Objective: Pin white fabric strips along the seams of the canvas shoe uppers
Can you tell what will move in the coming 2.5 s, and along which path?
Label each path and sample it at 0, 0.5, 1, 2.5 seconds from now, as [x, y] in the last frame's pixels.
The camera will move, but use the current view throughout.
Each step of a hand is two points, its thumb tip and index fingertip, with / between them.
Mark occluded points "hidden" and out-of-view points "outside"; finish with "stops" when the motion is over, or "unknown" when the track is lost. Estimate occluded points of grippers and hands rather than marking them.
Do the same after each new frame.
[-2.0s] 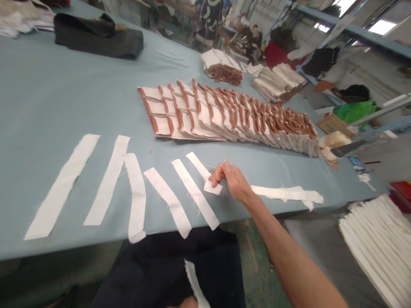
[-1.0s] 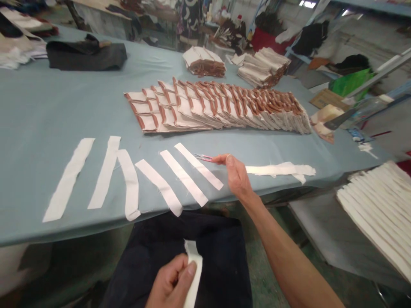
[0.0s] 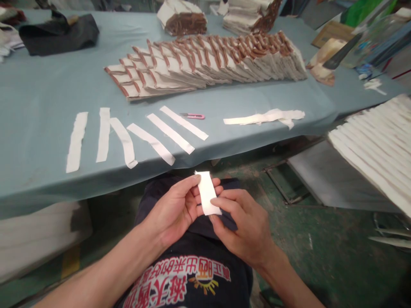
bunch of white fabric strips: [207, 192] [207, 194] [201, 200] [175, 201]
left hand: [199, 179]/[213, 179] [199, 180]/[213, 181] [196, 183]/[209, 187] [176, 199]/[177, 212]
right hand: [217, 209]/[213, 203] [216, 213]/[210, 207] [209, 207]/[205, 213] [186, 197]/[184, 203]

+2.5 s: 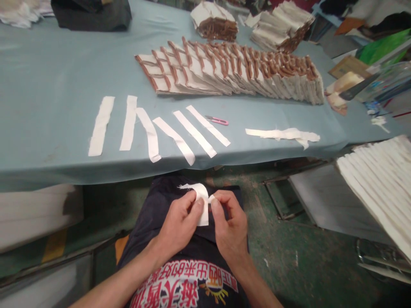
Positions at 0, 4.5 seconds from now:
right hand: [215, 200]/[212, 205] [233, 137]/[228, 129]

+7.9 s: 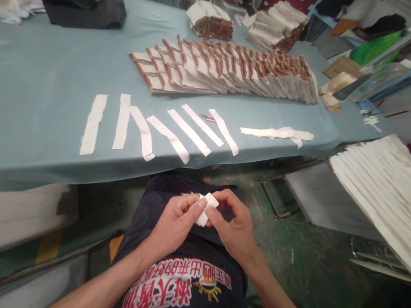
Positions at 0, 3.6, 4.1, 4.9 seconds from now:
bunch of white fabric strips: [206, 208] hidden hidden [203, 193]
white fabric strip: hidden [224, 106] [228, 109] [231, 119]
right hand: [208, 204]/[209, 207] [230, 98]/[229, 109] [249, 100]/[236, 117] [226, 188]/[224, 185]

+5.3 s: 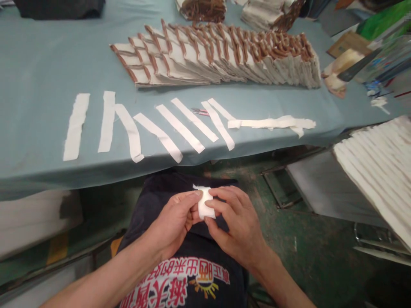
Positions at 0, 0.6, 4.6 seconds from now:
bunch of white fabric strips: [205, 203] [209, 209] [136, 217]
left hand: [209, 193]/[209, 202] [215, 199]/[210, 213] [147, 214]/[158, 222]
right hand: [211, 213]/[205, 207] [218, 213]/[215, 217] outside

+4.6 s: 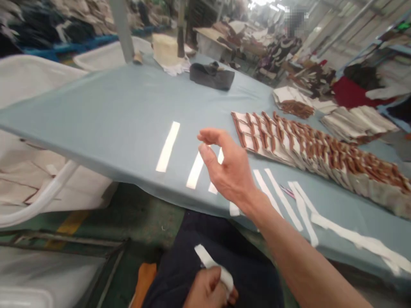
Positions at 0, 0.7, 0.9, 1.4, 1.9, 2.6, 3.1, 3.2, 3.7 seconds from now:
bunch of white fabric strips: [215, 266] outside outside outside [312, 302] [292, 290] [289, 290] [291, 294] [291, 290]
left hand: [236, 276]/[238, 291] outside outside outside outside [298, 287]/[291, 291] [293, 290]/[293, 293] [298, 293]/[294, 296] outside/[301, 302]
right hand: [202, 152]/[198, 142] outside outside outside outside [297, 304]/[298, 299] [294, 304]/[295, 300] [295, 303]/[295, 301] [297, 298]/[296, 304]

